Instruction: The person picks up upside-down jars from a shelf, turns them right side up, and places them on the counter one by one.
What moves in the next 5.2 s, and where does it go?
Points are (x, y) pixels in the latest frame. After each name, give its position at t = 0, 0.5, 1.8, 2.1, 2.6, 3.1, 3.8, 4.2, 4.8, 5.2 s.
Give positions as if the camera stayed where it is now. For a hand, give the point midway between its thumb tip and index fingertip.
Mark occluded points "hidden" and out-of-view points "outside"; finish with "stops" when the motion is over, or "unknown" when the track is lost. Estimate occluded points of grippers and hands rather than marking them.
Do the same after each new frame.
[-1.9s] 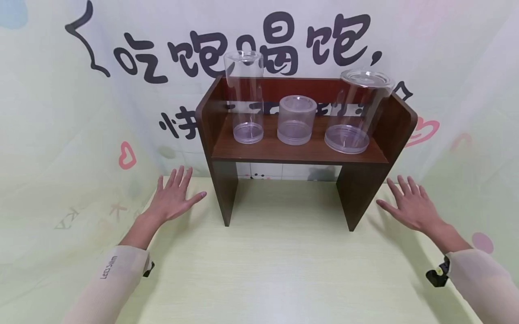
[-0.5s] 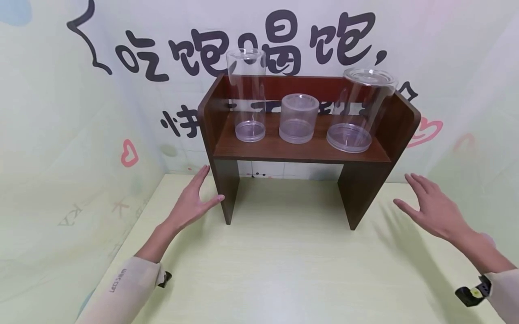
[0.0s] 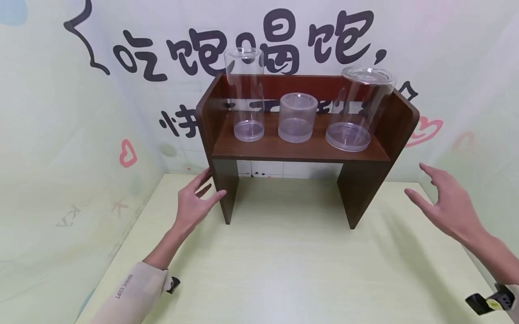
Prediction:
large wide clear jar: (358, 108) (358, 108) (358, 108) (358, 108) (358, 110) (363, 118) (368, 148) (356, 174) (339, 191) (331, 195)
left hand: (211, 180) (214, 182) (213, 180) (213, 180) (213, 181) (213, 180) (213, 180) (214, 180) (213, 183) (229, 195)
right hand: (407, 176) (420, 150) (358, 88) (349, 84) (346, 90) (356, 98) (377, 132) (373, 163) (352, 182) (349, 189)

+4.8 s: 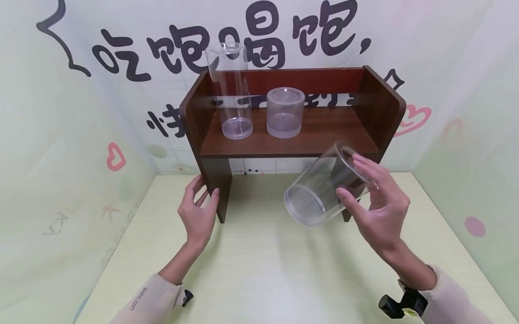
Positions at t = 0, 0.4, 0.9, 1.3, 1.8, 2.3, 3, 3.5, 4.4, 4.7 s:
large wide clear jar: (328, 184) (322, 189) (311, 197) (308, 201) (298, 202) (281, 210) (254, 214) (241, 220) (214, 236) (207, 237)
left hand: (203, 183) (219, 194) (271, 211) (276, 211) (268, 209) (256, 208) (238, 208) (228, 212) (205, 225) (201, 226)
right hand: (340, 175) (337, 182) (331, 189) (325, 189) (314, 197) (325, 200) (362, 185) (354, 171) (359, 168) (361, 168)

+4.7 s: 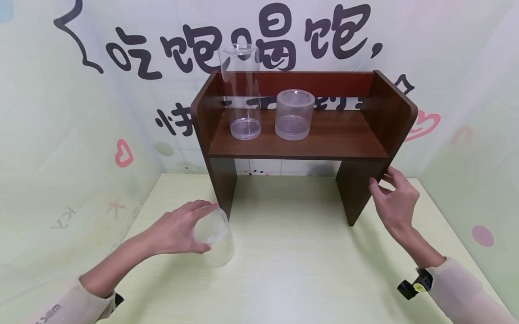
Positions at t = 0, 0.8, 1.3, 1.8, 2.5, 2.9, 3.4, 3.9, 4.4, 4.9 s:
left hand: (207, 225) (212, 208) (213, 175) (228, 142) (235, 80) (238, 65) (244, 62) (245, 62) (243, 56) (233, 57)

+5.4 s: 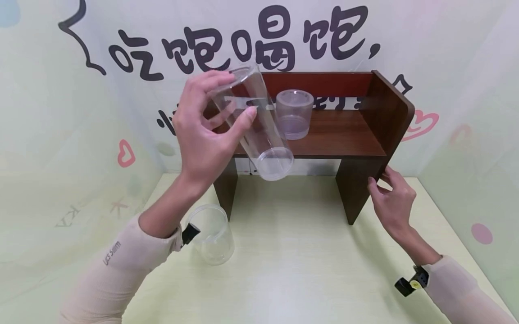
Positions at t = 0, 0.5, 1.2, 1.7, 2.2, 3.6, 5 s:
tall narrow clear jar: (255, 123) (270, 159) (282, 181) (290, 188) (296, 191) (323, 198) (390, 223)
left hand: (236, 95) (249, 134) (255, 162) (256, 173) (259, 179) (212, 173) (209, 159)
right hand: (366, 171) (367, 172) (368, 183) (332, 203) (321, 207) (347, 196) (388, 211)

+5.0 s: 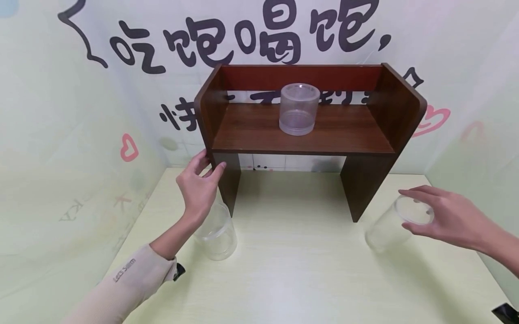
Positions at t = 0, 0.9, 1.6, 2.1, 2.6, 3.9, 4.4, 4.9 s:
tall narrow clear jar: (397, 223) (410, 225) (415, 228) stops
right hand: (395, 210) (408, 210) (406, 204) (366, 179) (329, 133) (282, 104) (287, 104) (298, 106)

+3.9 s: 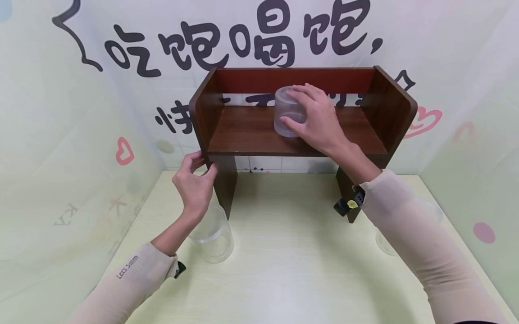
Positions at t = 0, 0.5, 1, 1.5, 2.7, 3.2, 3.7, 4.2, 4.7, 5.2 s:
short clear jar: (292, 112) (294, 113) (301, 117) (310, 127) (312, 195) (310, 201) (304, 207) (304, 210) (300, 215) (290, 222)
left hand: (203, 156) (204, 157) (204, 157) (204, 156) (204, 156) (229, 173) (293, 206) (295, 212) (290, 215) (282, 218)
right hand: (277, 106) (281, 106) (293, 109) (310, 120) (316, 190) (311, 194) (309, 196) (310, 200) (304, 207) (319, 208)

